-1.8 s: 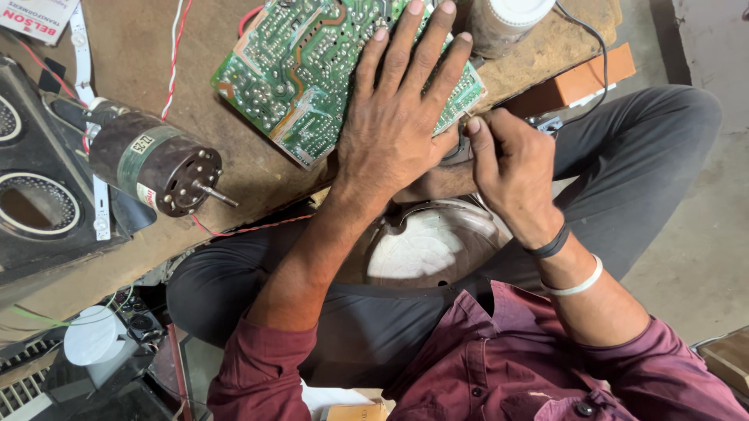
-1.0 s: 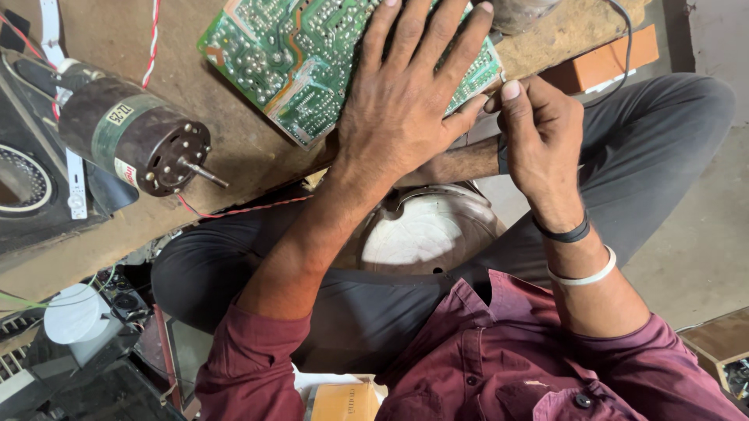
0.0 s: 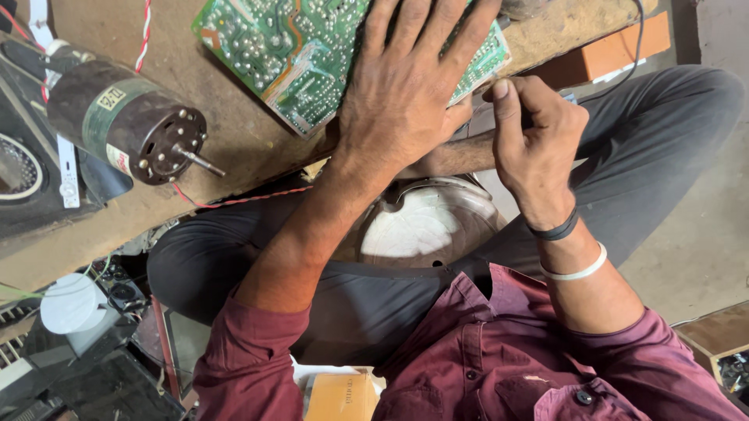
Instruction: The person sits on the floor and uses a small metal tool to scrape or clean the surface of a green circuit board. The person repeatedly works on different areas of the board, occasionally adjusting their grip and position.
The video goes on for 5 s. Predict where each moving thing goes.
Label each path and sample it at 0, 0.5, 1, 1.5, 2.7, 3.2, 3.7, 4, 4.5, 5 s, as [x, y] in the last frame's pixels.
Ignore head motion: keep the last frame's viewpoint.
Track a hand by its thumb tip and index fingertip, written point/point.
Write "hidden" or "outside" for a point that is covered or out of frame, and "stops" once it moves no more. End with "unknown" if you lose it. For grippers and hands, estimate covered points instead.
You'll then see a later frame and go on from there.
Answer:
thin metal scraping tool: [496, 78] [489, 79] hidden hidden [474, 90] [493, 85] [490, 81] [489, 79] [495, 73] [495, 78]
left hand: [466, 97]/outside [444, 103]/outside [444, 96]/outside [446, 98]/outside [446, 102]/outside [455, 99]/outside [442, 92]/outside stops
right hand: [497, 86]/[494, 101] [494, 91]/[488, 103] [484, 100]/[480, 108] [476, 101]/[475, 109] [477, 94]/[478, 107] [499, 88]/[503, 85] [495, 100]/[487, 91] [499, 91]/[499, 83] [502, 87]/[502, 81] [501, 92]/[501, 88]

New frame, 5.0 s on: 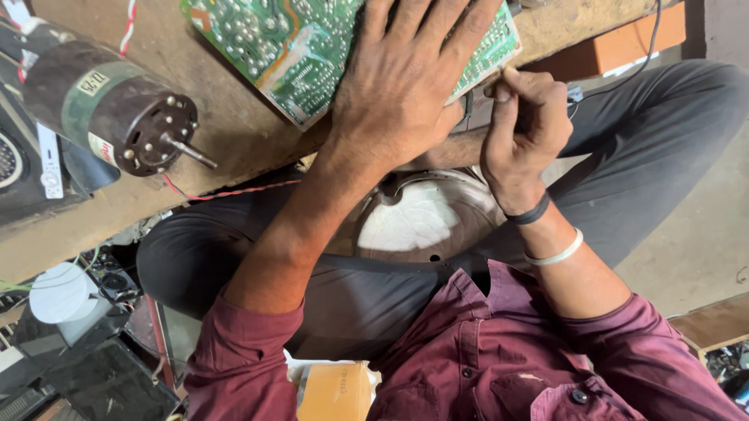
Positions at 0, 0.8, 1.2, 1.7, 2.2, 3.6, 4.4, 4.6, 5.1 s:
thin metal scraping tool: [502, 70] hidden hidden [537, 57] [532, 61] [550, 41] [560, 70] [566, 73] [579, 79]
left hand: [444, 84]/outside [435, 75]/outside [441, 77]/outside [488, 75]/outside [492, 75]/outside [477, 90]/outside [471, 86]/outside [470, 88]/outside [474, 83]/outside
right hand: [508, 85]/[507, 81] [502, 94]/[504, 91] [492, 103]/[483, 96] [536, 71]/[543, 64] [533, 74]/[539, 67] [527, 52]/[536, 67] [547, 65]/[535, 54] [540, 71]/[536, 65] [546, 74]/[535, 64]

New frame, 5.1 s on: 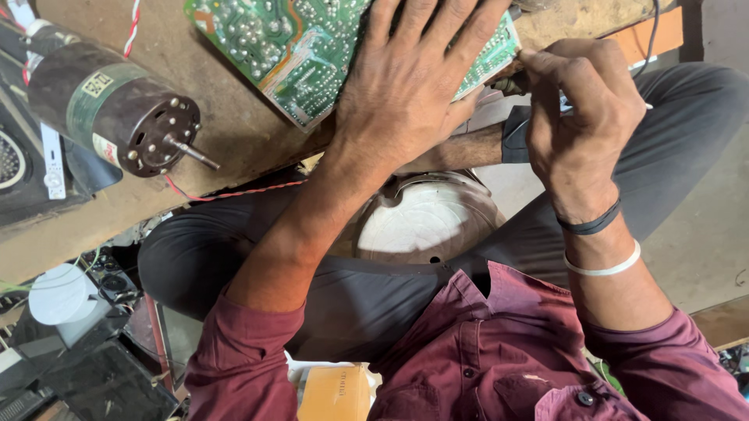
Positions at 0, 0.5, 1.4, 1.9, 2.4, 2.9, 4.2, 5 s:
large green circuit board: [341, 23] [336, 25] [337, 24] [340, 22] [340, 18] [343, 14] [343, 5] [341, 7]

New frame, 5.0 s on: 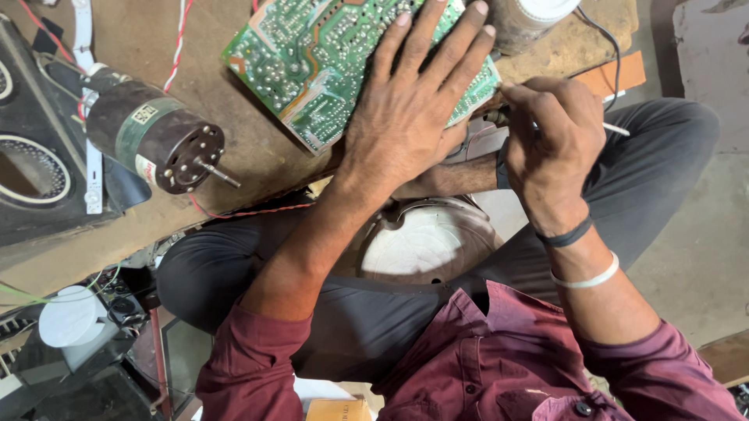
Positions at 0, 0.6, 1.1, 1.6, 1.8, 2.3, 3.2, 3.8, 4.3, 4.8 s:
large green circuit board: [349, 53] [350, 51] [374, 30] [370, 56] [380, 54] [377, 32] [357, 40] [355, 43] [352, 46] [350, 49]
thin metal scraping tool: [563, 110] [563, 113] [572, 114] [566, 140] [566, 131] [587, 111] [570, 99] [566, 105] [560, 98] [557, 106]
left hand: [468, 122]/[483, 29] [467, 123]/[486, 30] [470, 122]/[501, 35] [457, 137]/[479, 51] [471, 134]/[494, 49] [478, 125]/[502, 24] [470, 118]/[490, 30] [463, 117]/[484, 27] stops
right hand: [520, 107]/[511, 97] [520, 107]/[511, 97] [516, 136]/[529, 94] [509, 149]/[518, 111] [510, 152]/[520, 107] [535, 115]/[531, 91] [521, 98]/[518, 90] [520, 102]/[513, 96] [521, 99]/[511, 88] [515, 93]/[513, 83]

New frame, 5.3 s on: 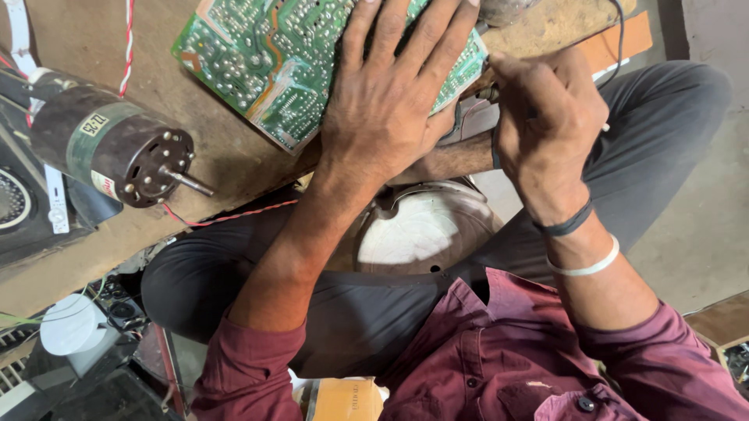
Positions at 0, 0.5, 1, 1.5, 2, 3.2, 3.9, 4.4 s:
large green circuit board: [323, 40] [327, 39] [327, 41] [331, 42] [335, 45] [331, 40] [295, 24] [298, 31]
thin metal scraping tool: [548, 94] [550, 103] [527, 76] [498, 70] [496, 70] [500, 79] [490, 69] [450, 104]
left hand: [451, 99]/[465, 1] [454, 96]/[468, 0] [452, 97]/[473, 6] [484, 79]/[474, 3] [487, 79]/outside [481, 83]/[469, 7] [448, 122]/[432, 44] [442, 120]/[433, 41]
right hand: [514, 89]/[503, 71] [510, 86]/[502, 75] [525, 84]/[525, 75] [514, 87]/[510, 78] [511, 89]/[510, 81] [508, 80]/[512, 76] [497, 81]/[501, 77] [471, 112]/[468, 105]

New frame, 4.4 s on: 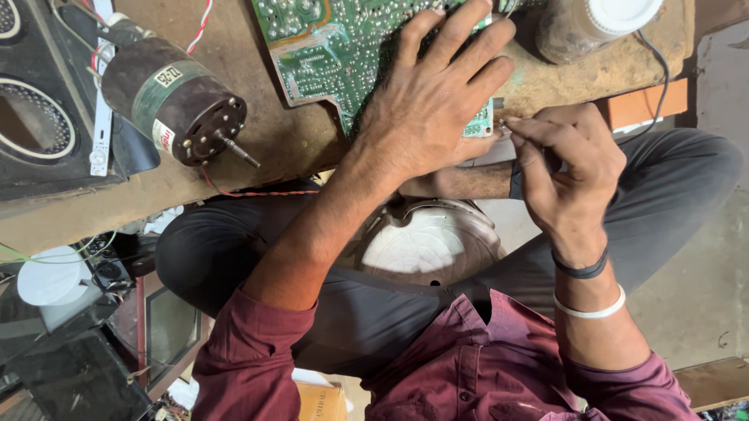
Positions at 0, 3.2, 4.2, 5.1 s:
large green circuit board: [374, 28] hidden [361, 36] [360, 39]
right hand: [520, 133]/[521, 125] [501, 136]/[499, 126] [508, 145]/[505, 126] [510, 150]/[505, 121]

